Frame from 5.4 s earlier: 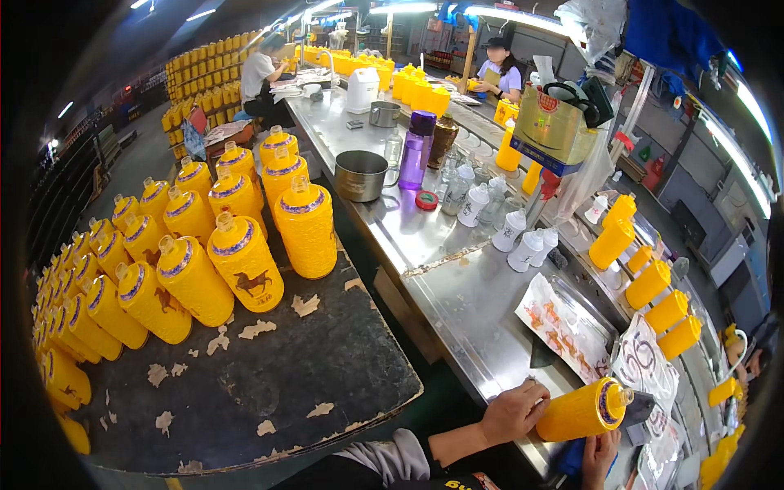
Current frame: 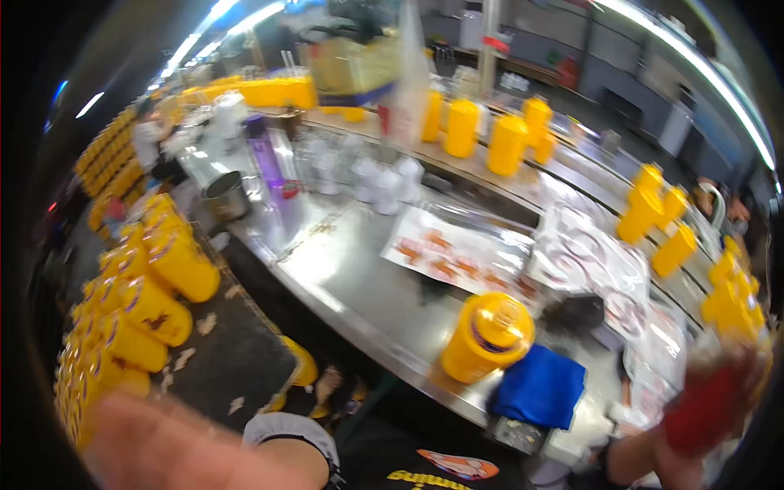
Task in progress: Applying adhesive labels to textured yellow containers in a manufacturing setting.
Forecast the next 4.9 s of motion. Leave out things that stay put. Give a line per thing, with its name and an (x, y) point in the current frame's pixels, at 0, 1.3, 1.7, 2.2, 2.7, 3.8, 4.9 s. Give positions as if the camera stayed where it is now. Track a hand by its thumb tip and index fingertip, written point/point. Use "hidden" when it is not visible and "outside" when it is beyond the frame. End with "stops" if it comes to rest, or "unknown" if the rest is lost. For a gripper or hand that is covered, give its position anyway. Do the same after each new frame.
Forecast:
yellow textured bottle: (486, 337) (501, 339) stops
left hand: (305, 374)/(262, 303) (471, 361)/(458, 335) (482, 353)/(465, 321) (481, 354)/(465, 319) (473, 386)/(476, 380) (490, 401)/(479, 379) (470, 376)/(469, 370)
right hand: (673, 431)/(702, 296) (477, 375)/(523, 311) (480, 371)/(526, 309) (481, 371)/(525, 309) (474, 372)/(523, 309) (474, 372)/(533, 298) (476, 371)/(523, 306)

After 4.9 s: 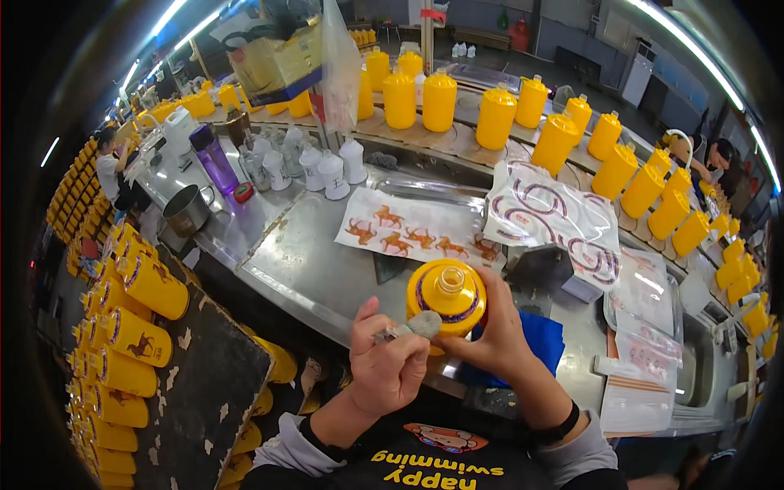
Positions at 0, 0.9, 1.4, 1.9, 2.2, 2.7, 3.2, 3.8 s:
yellow textured bottle: (446, 303) (520, 298) (564, 312) (578, 306) (574, 299) (553, 300) stops
red squeegee: hidden hidden (561, 349) (569, 352) (569, 354) (566, 346) (575, 336) hidden
left hand: (422, 345)/(419, 340) (494, 329)/(473, 250) (543, 322)/(522, 282) (538, 352)/(502, 291) (505, 381)/(531, 330) (373, 216)/(365, 196) (369, 198)/(355, 191) (370, 200)/(363, 198)
right hand: (435, 340)/(472, 266) (531, 299)/(525, 266) (570, 293)/(546, 282) (582, 303)/(565, 286) (577, 317)/(567, 293) (575, 329)/(564, 307) (576, 332)/(569, 315) (565, 344)/(567, 315)

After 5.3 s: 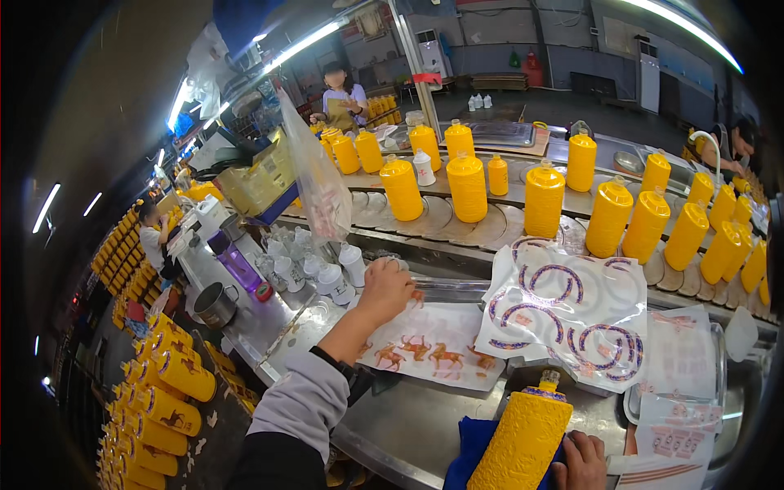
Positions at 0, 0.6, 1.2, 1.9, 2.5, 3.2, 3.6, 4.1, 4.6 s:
brown horse decal: hidden (492, 392) (528, 477) (534, 472) (529, 448) (533, 442) stops
left hand: (412, 288)/(408, 285) (480, 380)/(478, 371) (511, 467)/(516, 455) (515, 471)/(523, 460) (484, 474)/(490, 401) (523, 415)/(523, 375) (530, 433)/(519, 375) (525, 437)/(517, 375) (514, 432)/(518, 374)
right hand: (559, 463)/(569, 437) (561, 460)/(569, 437) (569, 477)/(585, 435) (544, 474)/(551, 466) (548, 454)/(553, 450) (555, 441)/(558, 442) (543, 445)/(562, 435) (543, 446)/(562, 433) (553, 438)/(559, 431)

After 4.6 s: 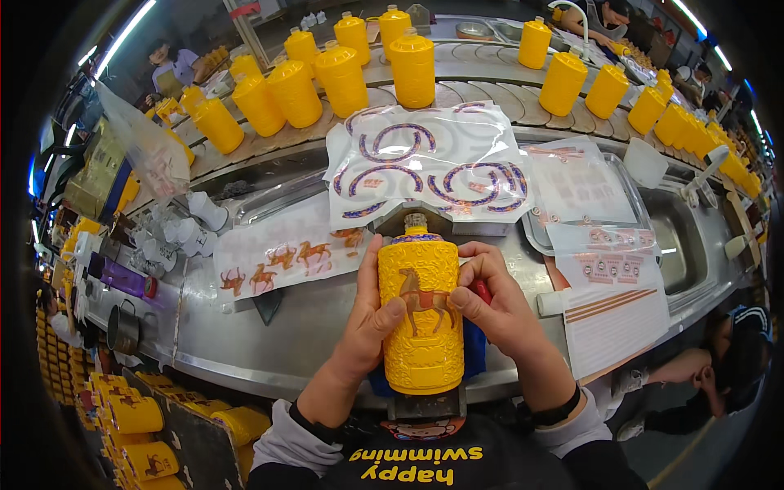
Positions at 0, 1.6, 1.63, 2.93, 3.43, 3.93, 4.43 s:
red squeegee: (483, 293) (480, 293) (480, 293) (475, 292) (476, 290) (478, 289) (490, 268)
right hand: (454, 293)/(461, 285) (444, 304)/(459, 282) (444, 306)/(460, 282) (444, 299)/(458, 281) (445, 296)/(459, 278) (446, 295)/(463, 277) (471, 275)/(478, 239)

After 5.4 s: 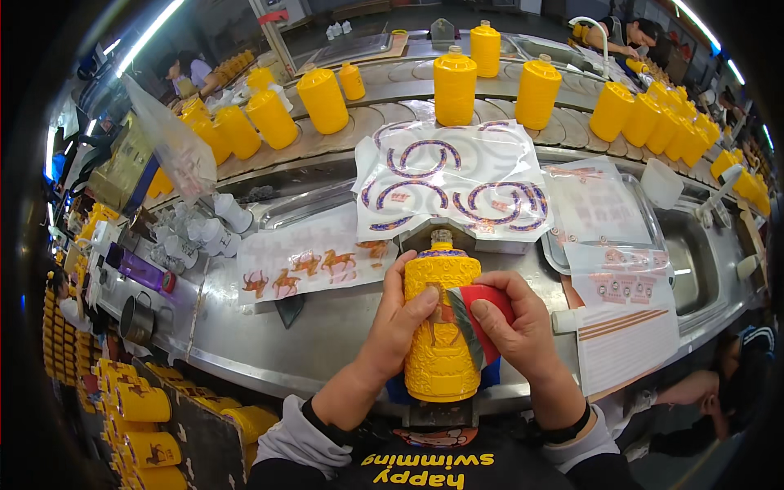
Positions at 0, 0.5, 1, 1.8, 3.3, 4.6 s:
red squeegee: (479, 321) (502, 296) (454, 395) (479, 325) hidden hidden
left hand: (430, 290)/(419, 255) (426, 288)/(418, 251) (428, 299)/(414, 251) (424, 301)/(410, 251) (439, 384)/(409, 300) (435, 380)/(415, 315)
right hand: (473, 306)/(479, 285) (485, 304)/(490, 280) (463, 385)/(454, 372) (477, 312)/(482, 300) (566, 239)/(554, 228) (514, 246)/(520, 242)

